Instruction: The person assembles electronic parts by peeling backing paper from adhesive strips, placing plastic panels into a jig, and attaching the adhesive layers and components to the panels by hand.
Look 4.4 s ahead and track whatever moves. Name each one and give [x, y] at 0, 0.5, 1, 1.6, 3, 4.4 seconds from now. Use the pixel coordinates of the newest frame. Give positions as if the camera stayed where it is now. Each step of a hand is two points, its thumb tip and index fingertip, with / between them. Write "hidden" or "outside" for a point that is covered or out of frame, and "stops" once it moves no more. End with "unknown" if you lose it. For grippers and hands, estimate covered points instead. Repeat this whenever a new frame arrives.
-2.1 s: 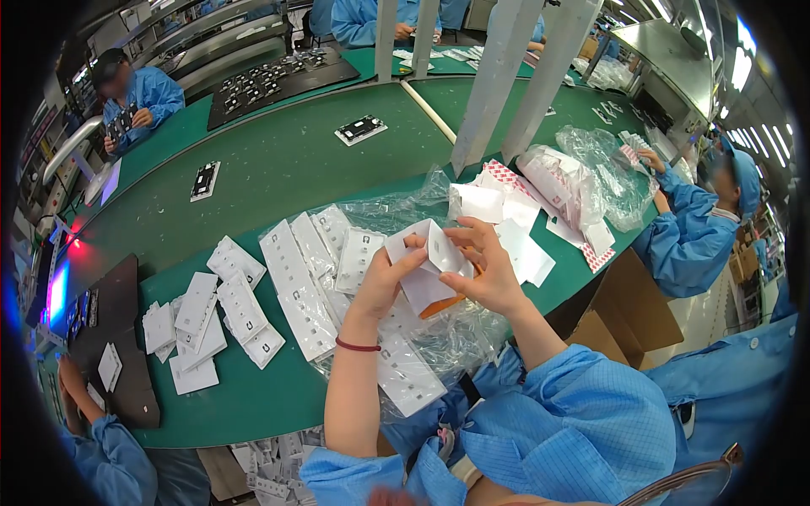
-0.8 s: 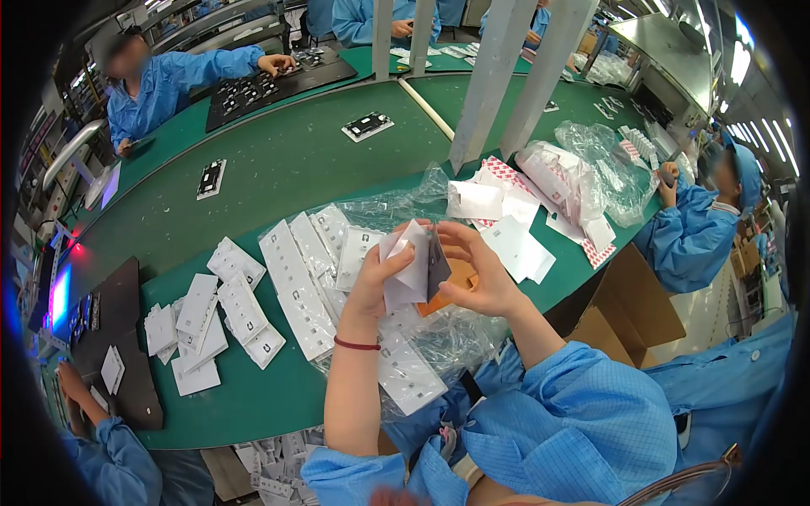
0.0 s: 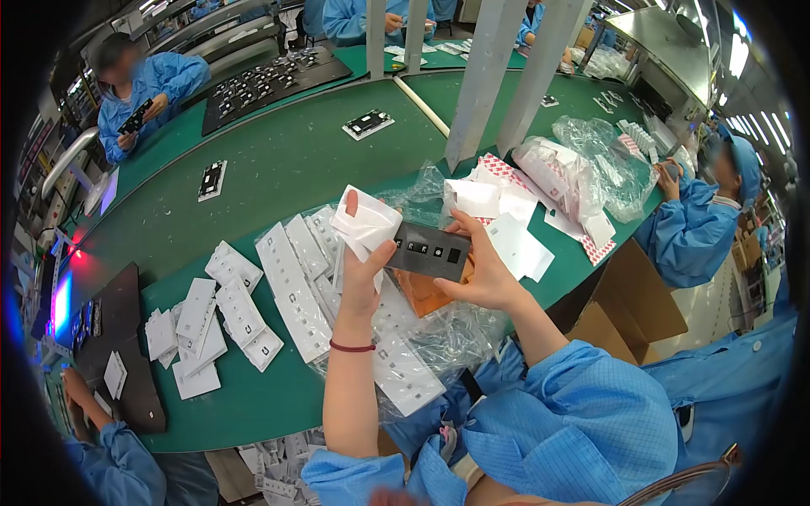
white backing paper with red 3M print: [366, 223] [350, 233] [399, 236] [400, 236] [405, 236] [405, 233]
black adhesive sheet with cutouts: [429, 252] [418, 277] [460, 257] [452, 260] [451, 254] [434, 260]
left hand: [393, 244]/[358, 196] [378, 238]/[354, 204] [405, 254]/[387, 225] [408, 265]/[386, 225] [401, 259]/[393, 226] [404, 253]/[395, 223]
right hand: [442, 283]/[454, 212] [443, 300]/[438, 228] [491, 272]/[480, 209] [480, 275]/[461, 225] [479, 271]/[449, 227] [472, 260]/[457, 250]

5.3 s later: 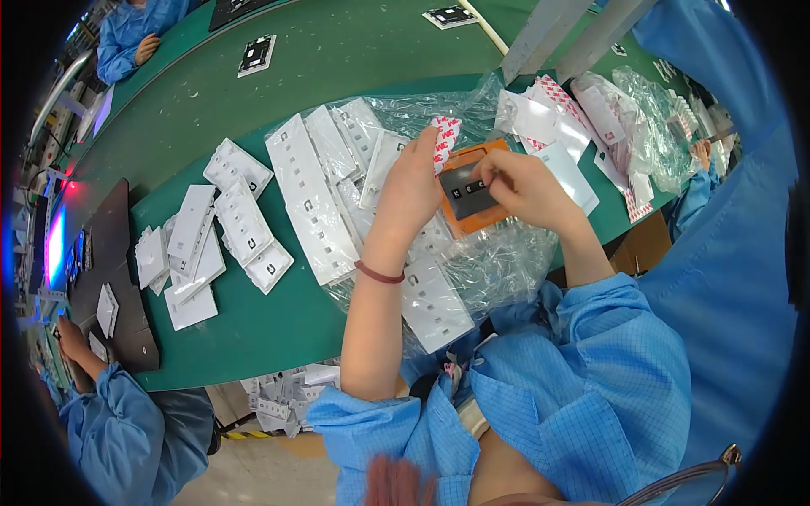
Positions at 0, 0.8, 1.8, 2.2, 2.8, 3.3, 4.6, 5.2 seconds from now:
white backing paper with red 3M print: [444, 140] [359, 121] [363, 129] [418, 122] [481, 161] [424, 129] [399, 133] [399, 120]
white plastic panel: [382, 170] [382, 170] [382, 170] [382, 170] [378, 176] [402, 65] [488, 129] [512, 197]
clear plastic bag: [434, 235] [431, 211] [426, 213] [424, 225] [435, 234] stops
left hand: [440, 166]/[432, 130] [396, 140]/[362, 93] [396, 130]/[366, 91] [447, 145]/[419, 102] [465, 179]/[466, 146] [425, 151]/[409, 118] [429, 162]/[387, 130] [426, 151]/[371, 113]
right hand: [494, 185]/[488, 181] [402, 141]/[394, 135] [411, 144]/[399, 153] [502, 66]/[488, 64] [389, 188]/[375, 144] [417, 61]/[430, 50] [513, 113]/[502, 101] [522, 167]/[512, 168]

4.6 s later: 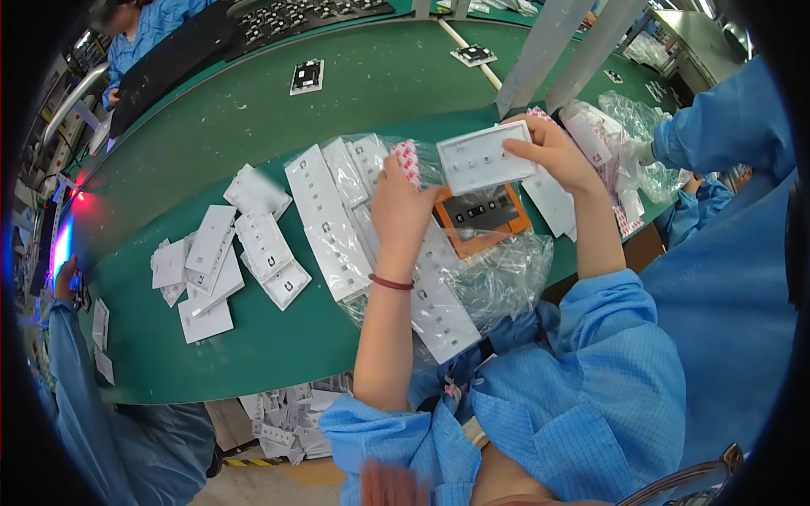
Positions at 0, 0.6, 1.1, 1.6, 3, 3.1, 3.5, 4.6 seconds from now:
white backing paper with red 3M print: [408, 163] [409, 151] [420, 179] [457, 170] [441, 189] stops
white plastic panel: [486, 157] [510, 219] [485, 158] [529, 178] [484, 201] stops
left hand: [434, 189]/[398, 161] [432, 179]/[384, 145] [421, 163]/[409, 131] [452, 189]/[454, 156] [435, 219]/[430, 184] stops
right hand: [507, 142]/[497, 132] [517, 191]/[508, 193] [508, 141]/[495, 142] [546, 158]/[537, 160] [493, 181]/[494, 179] [493, 180]/[495, 178] [509, 163]/[520, 154] [527, 187]/[516, 174]

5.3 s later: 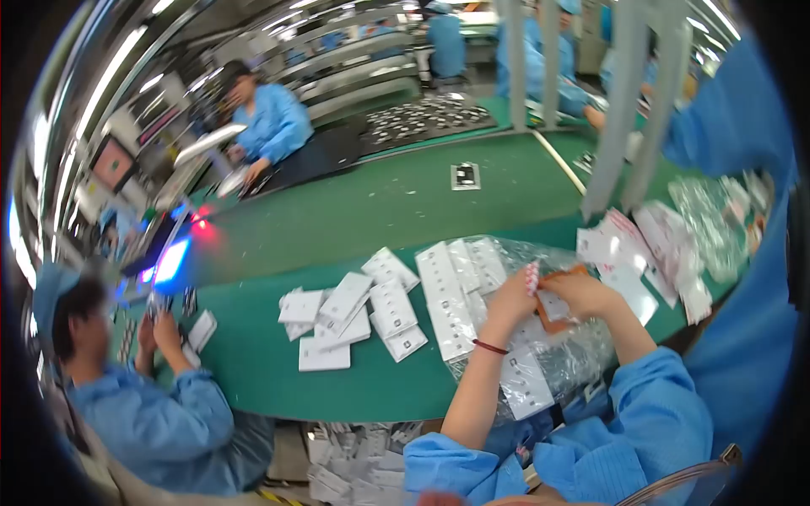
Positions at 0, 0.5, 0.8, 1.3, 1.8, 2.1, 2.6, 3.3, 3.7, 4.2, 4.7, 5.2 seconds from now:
white plastic panel: [554, 304] [550, 305] [553, 306] [548, 310] [555, 299] [556, 318] [394, 344] [376, 304] stops
left hand: [532, 293]/[528, 274] [536, 291]/[527, 275] [533, 289]/[529, 273] [537, 294]/[535, 284] [535, 281]/[537, 270] [529, 288]/[531, 271] [537, 276]/[535, 264] [536, 285]/[528, 276] [538, 286]/[530, 278] stops
right hand: [555, 321]/[542, 285] [562, 309]/[543, 285] [574, 313]/[540, 278] [565, 325]/[528, 281] [558, 308]/[545, 282] [563, 316]/[559, 307] [383, 327]/[371, 307] [382, 273]/[392, 276] [380, 306]/[396, 308] [382, 315]/[401, 314] [383, 317]/[402, 316] [385, 320]/[404, 320]

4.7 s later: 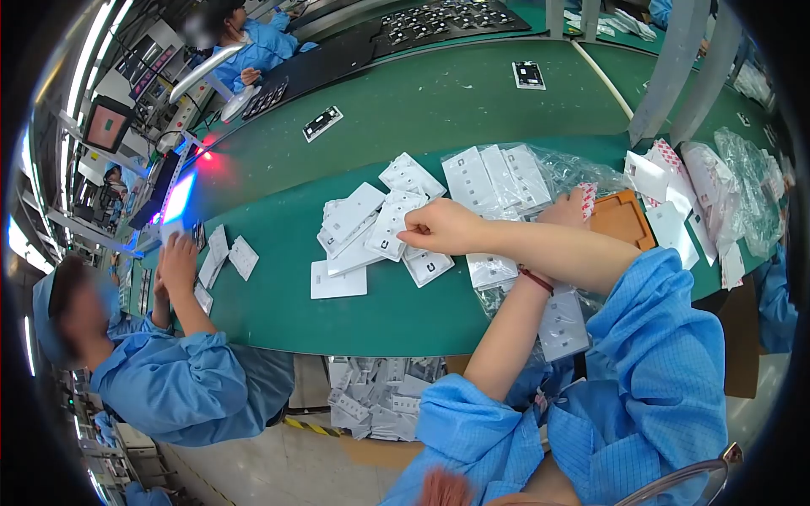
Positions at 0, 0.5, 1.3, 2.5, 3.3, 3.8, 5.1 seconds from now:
white backing paper with red 3M print: [587, 200] [587, 201] [587, 202] [572, 202] [579, 200] [579, 195] [716, 140]
right hand: [402, 238]/[426, 236] [406, 241]/[427, 240] [407, 243]/[428, 243] [749, 305]/[763, 247] unknown

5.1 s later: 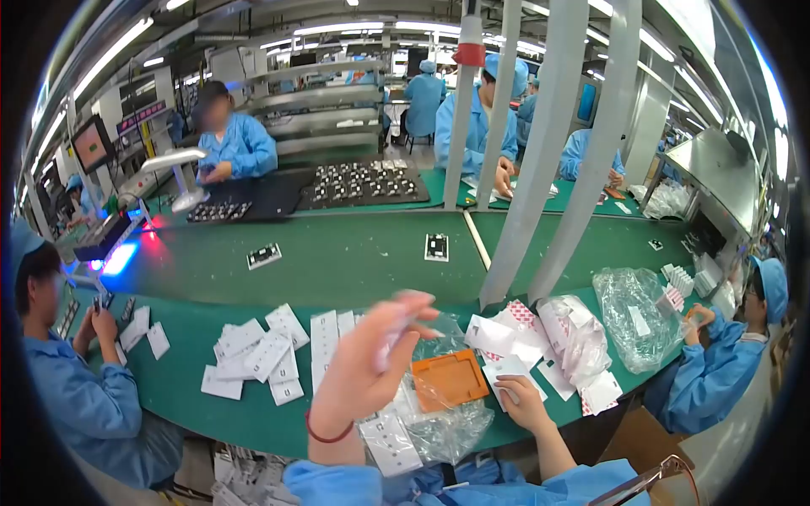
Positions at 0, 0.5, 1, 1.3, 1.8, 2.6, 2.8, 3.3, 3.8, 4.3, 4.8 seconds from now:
white backing paper with red 3M print: [395, 331] outside [270, 491] [299, 472] [265, 435] [257, 440] [246, 429] [375, 337] [423, 319] [431, 317] [384, 295]
white plastic panel: hidden [390, 389] [390, 389] [390, 389] [390, 389] [394, 389] [408, 382] [495, 283] [491, 313] [489, 317] [435, 299]
clear plastic bag: [411, 398] [411, 398] [411, 398] [411, 398] [411, 398] [402, 389] [403, 386] [453, 370] stops
right hand: [502, 393]/[498, 386] [512, 411]/[507, 408] [519, 407]/[515, 404] [508, 351]/[504, 340] [463, 401]/[454, 393] [395, 371]/[390, 355] [424, 365]/[428, 360] [527, 286]/[533, 251] [519, 327]/[517, 270] [521, 325]/[505, 278] [532, 293]/[537, 253]

